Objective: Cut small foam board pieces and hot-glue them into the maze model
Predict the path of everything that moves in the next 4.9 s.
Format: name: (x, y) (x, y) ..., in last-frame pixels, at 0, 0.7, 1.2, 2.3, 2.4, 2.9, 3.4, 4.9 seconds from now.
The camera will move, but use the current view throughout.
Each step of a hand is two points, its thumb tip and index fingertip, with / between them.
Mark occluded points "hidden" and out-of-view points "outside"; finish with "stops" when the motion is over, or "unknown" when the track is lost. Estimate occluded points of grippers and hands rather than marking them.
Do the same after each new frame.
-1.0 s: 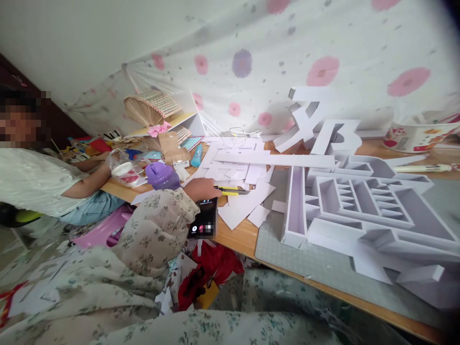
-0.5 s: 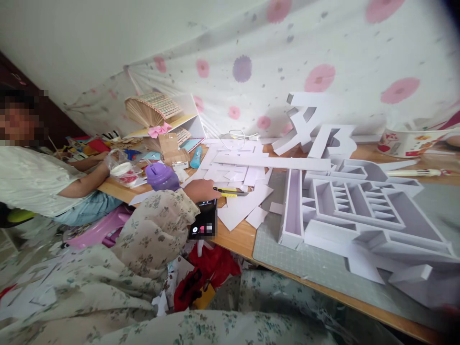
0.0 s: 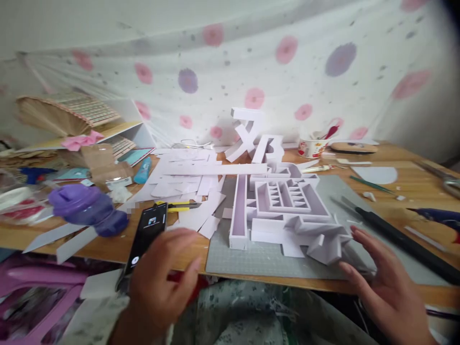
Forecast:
small white foam board piece: (209, 227) (211, 227) (212, 236) (294, 250) (302, 252) (315, 250) stops
large black utility knife: (402, 241) (402, 241) (402, 241) (402, 241) (402, 241) (402, 241) (402, 241) outside
left hand: (190, 247)/(194, 233) (209, 235)/(211, 223) (208, 241)/(211, 227) (288, 252)/(290, 243) (294, 251)/(296, 243) (302, 246)/(309, 247) (303, 246)/(312, 247) (303, 245)/(314, 245)

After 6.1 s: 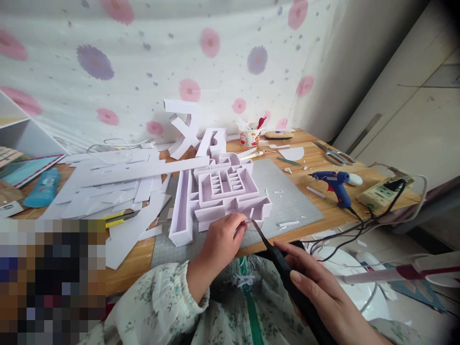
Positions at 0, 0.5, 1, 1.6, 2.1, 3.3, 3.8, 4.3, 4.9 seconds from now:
small white foam board piece: (252, 223) (223, 246) (159, 261) stops
large black utility knife: (293, 283) (270, 313) (183, 322) (173, 310) (168, 308) (167, 304) stops
left hand: (243, 224)/(248, 224) (213, 254)/(217, 258) (148, 273)/(153, 275) (147, 273)/(154, 274) (150, 273)/(155, 275) (151, 273)/(156, 274) stops
right hand: (292, 269)/(277, 244) (273, 304)/(254, 269) (194, 303)/(171, 277) (188, 315)/(163, 284) (186, 309)/(161, 281) (183, 307)/(160, 279) (180, 305)/(157, 278) stops

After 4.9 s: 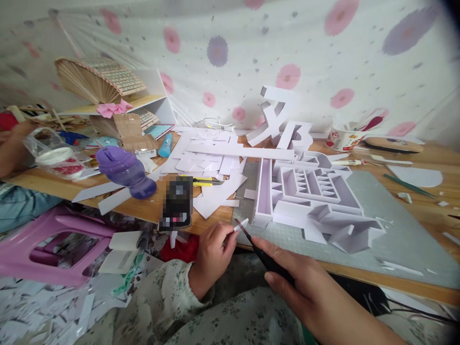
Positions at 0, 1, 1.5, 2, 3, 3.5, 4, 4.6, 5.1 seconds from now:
small white foam board piece: (241, 224) (242, 224) (242, 225) (241, 225) (239, 221) (292, 275) (339, 271) (336, 266) (364, 226)
large black utility knife: (275, 266) (274, 267) (273, 266) (271, 265) (268, 262) (347, 274) (392, 280) outside outside
left hand: (235, 231)/(236, 234) (232, 232)/(237, 232) (232, 230)/(236, 231) (238, 226)/(241, 226) (232, 219)/(233, 227) (277, 264)/(279, 270) (235, 197)/(233, 186) (328, 249)/(330, 253) (355, 226)/(368, 231)
right hand: (269, 274)/(250, 240) (270, 271)/(247, 241) (267, 271)/(247, 241) (266, 272)/(245, 242) (263, 271)/(245, 241) (309, 288)/(304, 264) (343, 268)/(338, 261) (405, 254)/(396, 241) (411, 231)/(399, 219)

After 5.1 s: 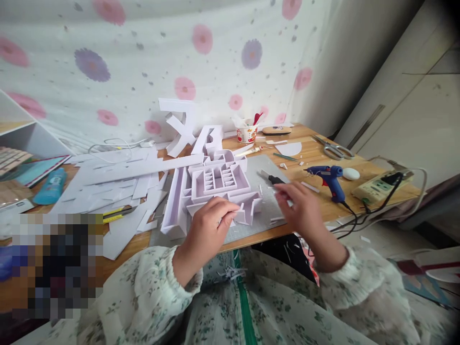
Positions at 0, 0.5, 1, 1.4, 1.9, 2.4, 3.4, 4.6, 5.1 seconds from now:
small white foam board piece: (238, 208) (244, 217) stops
left hand: (232, 210)/(240, 211) (240, 210)/(246, 214) (241, 210)/(246, 213) (242, 211)/(246, 214) (242, 212)/(245, 216) (244, 209)/(248, 213) (238, 210)/(245, 212) (237, 211)/(245, 214) (242, 211)/(245, 216)
right hand: (276, 195)/(272, 189) (250, 204)/(244, 208) (249, 204)/(244, 209) (249, 204)/(244, 208) (249, 204)/(244, 208) (250, 204)/(245, 208) (254, 217)/(247, 212) (255, 218)/(247, 213) (333, 191)/(340, 183)

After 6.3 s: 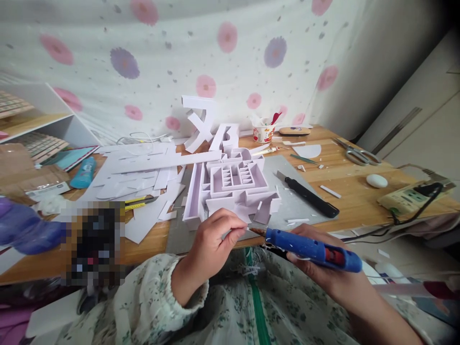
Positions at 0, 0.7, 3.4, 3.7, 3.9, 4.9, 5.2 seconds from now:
small white foam board piece: (243, 228) (241, 227) (249, 264) (266, 292) (272, 312) (281, 316) (284, 322)
blue hot glue gun: (310, 249) (304, 250) (189, 205) (221, 223) (237, 231) (235, 233) (238, 236)
long translucent glue stick: hidden hidden hidden hidden (324, 220) (320, 226) (321, 232)
left hand: (242, 227)/(248, 229) (239, 229)/(245, 229) (237, 262)/(240, 262) (250, 280)/(251, 279) (251, 293)/(256, 294) (260, 295)/(264, 296) (263, 297)/(267, 297)

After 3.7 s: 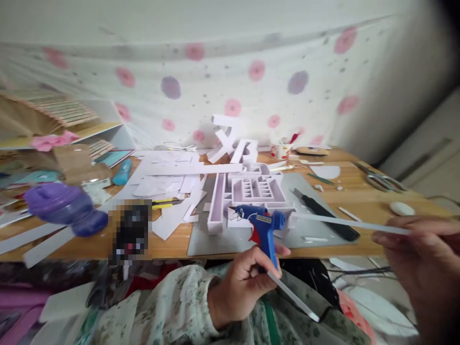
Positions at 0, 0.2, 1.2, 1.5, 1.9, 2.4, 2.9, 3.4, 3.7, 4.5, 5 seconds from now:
small white foam board piece: (293, 296) (300, 314) (309, 319) (312, 325) (308, 323) (296, 307) (258, 227) (258, 228) (257, 227) (251, 226) (250, 227)
blue hot glue gun: (262, 222) (269, 226) (266, 228) (270, 232) (273, 228) (303, 238) (307, 253) (311, 271) (310, 270) stops
long translucent glue stick: hidden (350, 237) (345, 244) (346, 250) (363, 261) (382, 286) (384, 299) (388, 315) stops
left hand: (277, 282)/(277, 283) (279, 293)/(283, 296) (288, 297)/(291, 299) (291, 299)/(293, 301) (289, 298)/(288, 300) (279, 287)/(272, 287) (244, 231)/(247, 235) (244, 232)/(248, 236) (243, 232)/(248, 236) (238, 233)/(243, 236) (237, 234)/(241, 237)

